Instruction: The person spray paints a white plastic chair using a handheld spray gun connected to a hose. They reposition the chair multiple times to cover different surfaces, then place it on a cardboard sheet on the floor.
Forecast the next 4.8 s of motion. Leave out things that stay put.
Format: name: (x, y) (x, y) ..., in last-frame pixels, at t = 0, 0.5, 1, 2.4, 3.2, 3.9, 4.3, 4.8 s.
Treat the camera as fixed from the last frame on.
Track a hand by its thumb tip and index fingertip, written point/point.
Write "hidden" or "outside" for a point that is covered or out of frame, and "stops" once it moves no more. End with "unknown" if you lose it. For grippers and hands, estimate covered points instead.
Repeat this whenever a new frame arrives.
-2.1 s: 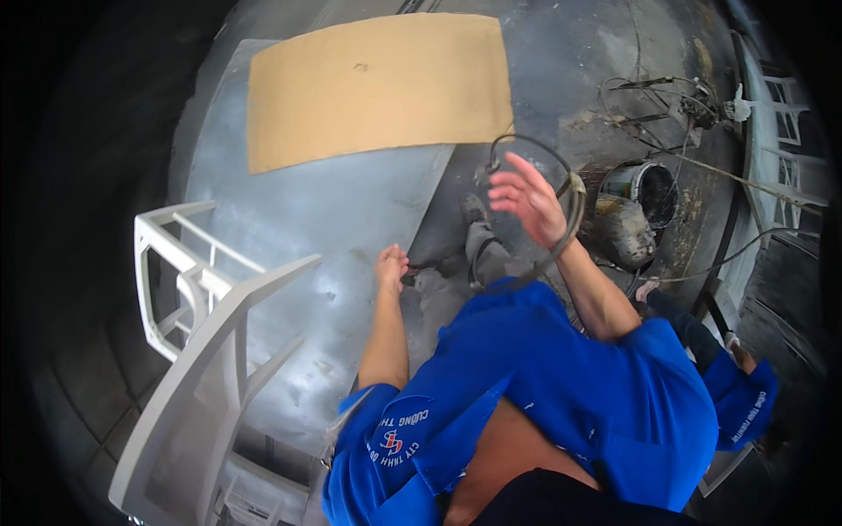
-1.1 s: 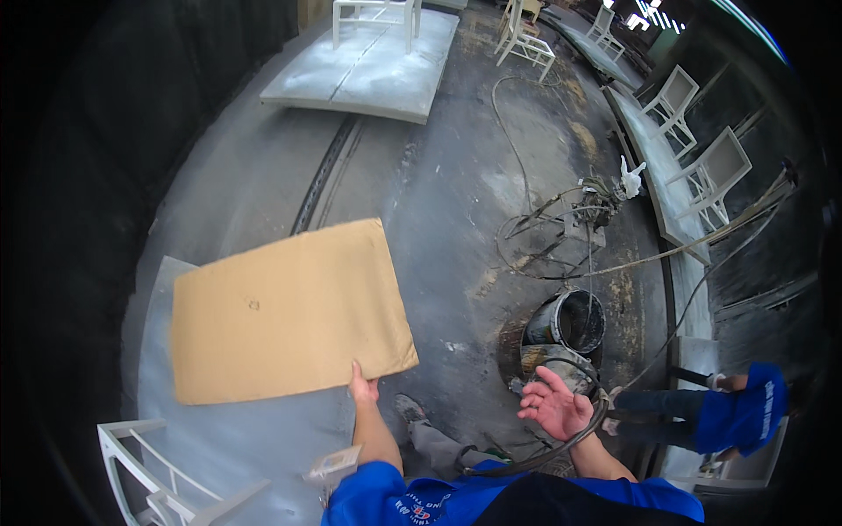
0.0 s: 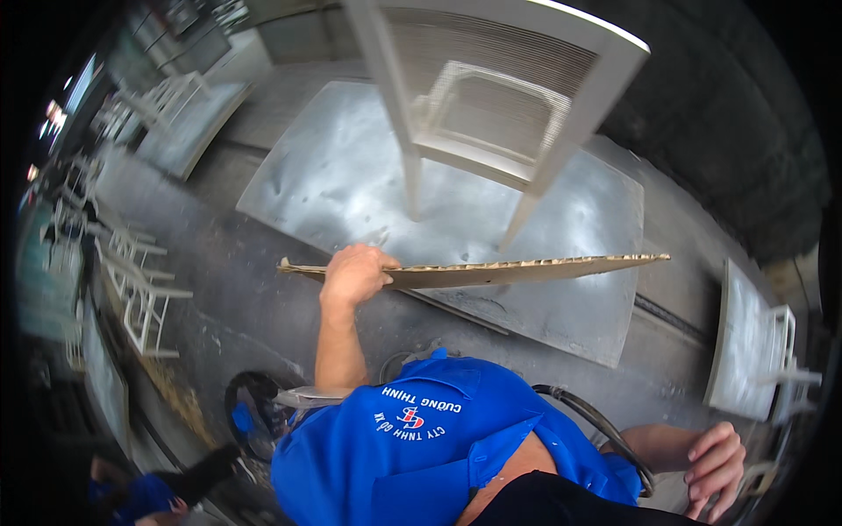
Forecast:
brown cardboard sheet: (474, 272) (283, 319) (223, 253) (289, 161) (300, 157) stops
white cane-back chair: (487, 112) (487, 112) (487, 112) (487, 112) (484, 105) (538, 112) (568, 131) (585, 168)
left hand: (385, 279)/(394, 267) (171, 386)/(170, 370) (156, 354)/(153, 348) (267, 170)/(253, 155) (401, 146)/(401, 123) (485, 148)/(466, 135) (520, 174)/(501, 153) (527, 189)/(509, 161)
right hand: (674, 525)/(702, 518) (684, 419)/(715, 339) (655, 360)/(651, 278) (303, 247)/(338, 166) (449, 356)/(503, 282) (545, 410)/(593, 340) (547, 443)/(601, 377) (595, 382)/(624, 311)

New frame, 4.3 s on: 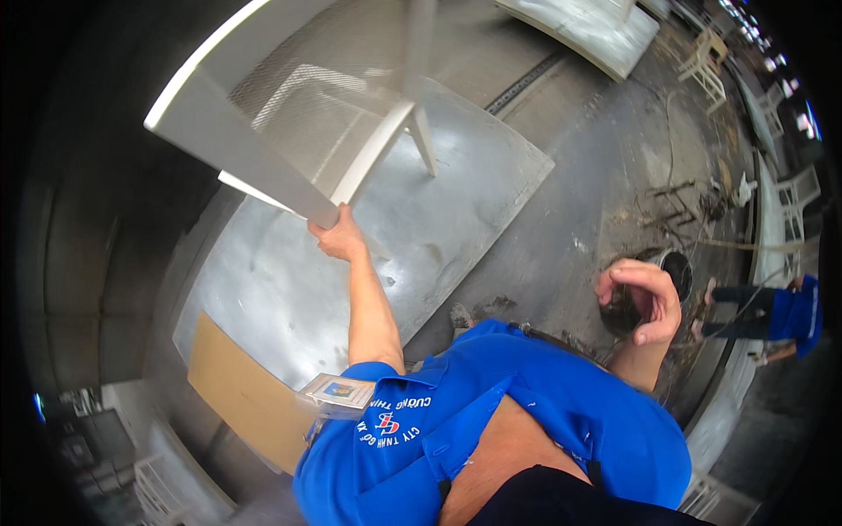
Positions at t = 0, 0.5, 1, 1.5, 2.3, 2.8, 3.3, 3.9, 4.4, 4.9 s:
white cane-back chair: (316, 125) (360, 126) (341, 137) stops
left hand: (345, 205)/(315, 215) (364, 206)/(326, 210) (405, 434)/(402, 439) (414, 465)/(418, 464) (348, 485)/(350, 483) (326, 466)/(327, 466) (309, 464)/(302, 462) (316, 453)/(308, 451) (282, 453)/(280, 446) (296, 451)/(296, 450)
right hand: (640, 351)/(612, 270) (616, 286)/(563, 209) (444, 399)/(363, 349) (303, 522)/(279, 499) (253, 522)/(236, 509) outside/(238, 508) outside/(243, 525) outside outside outside

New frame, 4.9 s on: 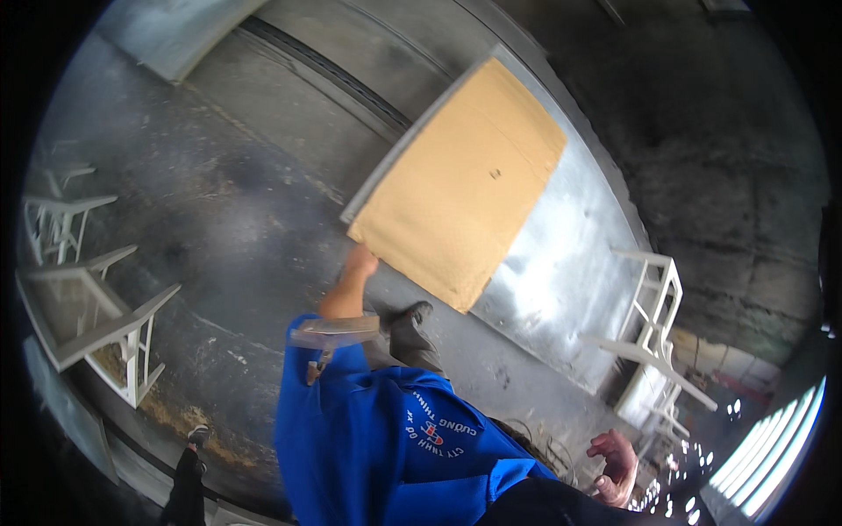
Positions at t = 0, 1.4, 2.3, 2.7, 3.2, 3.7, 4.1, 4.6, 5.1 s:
brown cardboard sheet: (463, 187) (479, 161) stops
metal spray gun with hose: hidden hidden (450, 212) (402, 49) (287, 85) (264, 38) (229, 32) (209, 16) (213, 10)
left hand: (375, 254)/(363, 245) (500, 460)/(501, 450) (340, 391)/(360, 377) (272, 182)/(297, 174) (221, 66)/(231, 71) outside unknown
right hand: (597, 486)/(613, 428) (478, 324)/(486, 306) (429, 227)/(443, 202) (391, 103)/(403, 61) (278, 111)/(308, 76) (239, 58)/(274, 41) (206, 53)/(241, 27) (194, 33)/(222, 9) (196, 27)/(226, 2)

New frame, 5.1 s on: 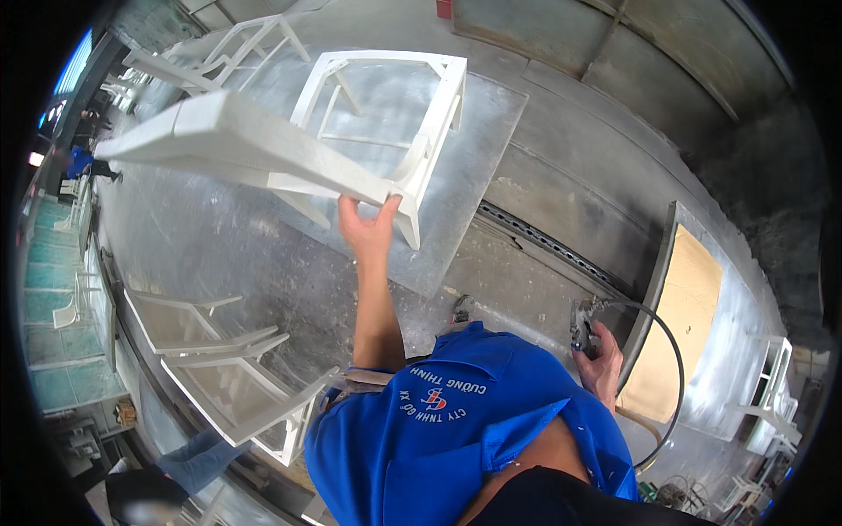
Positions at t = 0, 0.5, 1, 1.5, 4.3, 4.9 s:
white cane-back chair: (335, 151) (344, 145) (352, 159) (337, 168) (741, 358) (700, 311)
metal spray gun with hose: (583, 329) (549, 234) (513, 159) (465, 111) (782, 371) (696, 427)
left hand: (390, 195)/(360, 183) (313, 207)/(334, 203) (336, 210)/(354, 190) (317, 218)/(330, 188) unknown
right hand: (578, 351)/(594, 323) (562, 269)/(564, 230) (534, 193)/(534, 151) (486, 167)/(484, 126) (769, 381)/(772, 375) (686, 438)/(697, 426)

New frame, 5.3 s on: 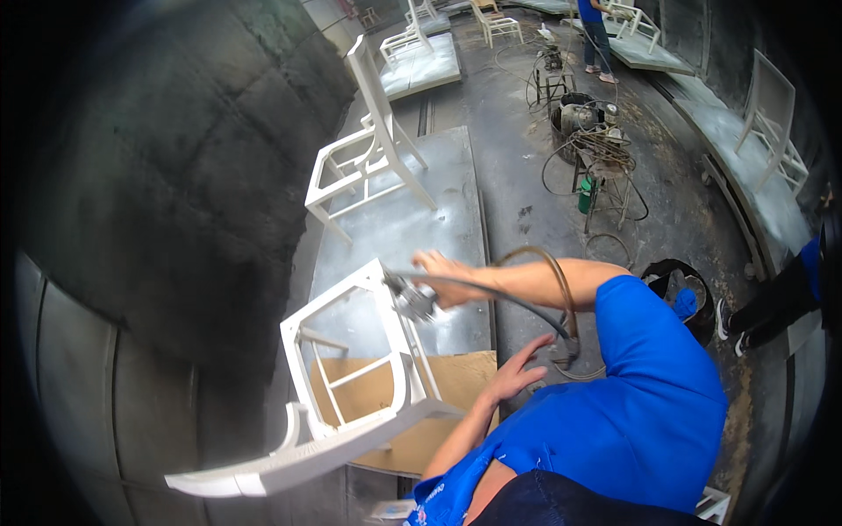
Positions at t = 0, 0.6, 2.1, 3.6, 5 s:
white cane-back chair: (349, 394) (349, 394) (335, 391) (349, 380) (316, 432)
metal spray gun with hose: (413, 300) (325, 232) (317, 132) (354, 311) (329, 358)
left hand: (541, 369)/(544, 346) (551, 303)/(530, 260) outside/(236, 493) outside/(222, 515) (268, 519)/(215, 483)
right hand: (440, 302)/(416, 287) (343, 246)/(316, 205) (319, 124)/(296, 121) (356, 325)/(334, 315) (327, 373)/(314, 350)

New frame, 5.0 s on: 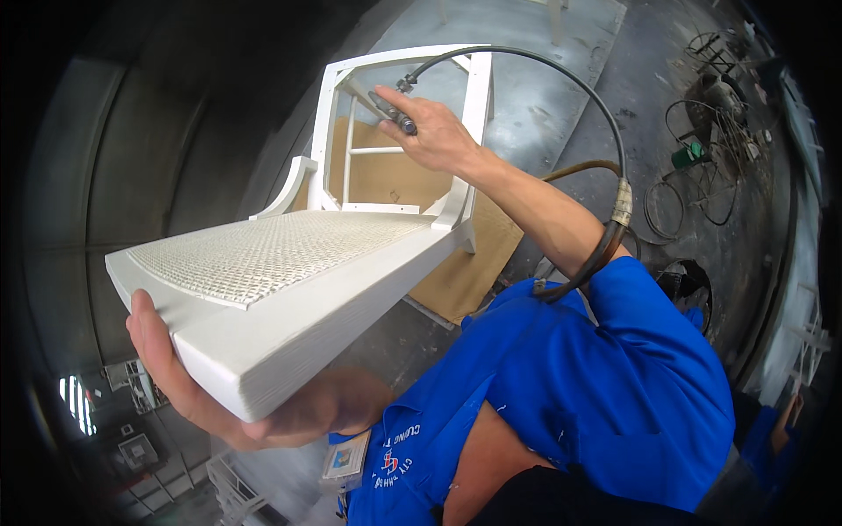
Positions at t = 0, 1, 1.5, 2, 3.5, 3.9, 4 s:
white cane-back chair: (355, 210) (378, 186) (383, 63) (451, 46) (462, 48) stops
metal spray gun with hose: (393, 109) (545, 65) (662, 78) (610, 96) (446, 21) (397, 26) (390, 25)
left hand: (240, 448)/(137, 304) (123, 273)/(114, 247) outside unknown
right hand: (382, 127)/(378, 91) (532, 78)/(528, 38) (659, 76)/(654, 60) (605, 110)/(598, 75) (428, 24)/(448, 6) (381, 30)/(394, 9) (377, 31)/(388, 9)

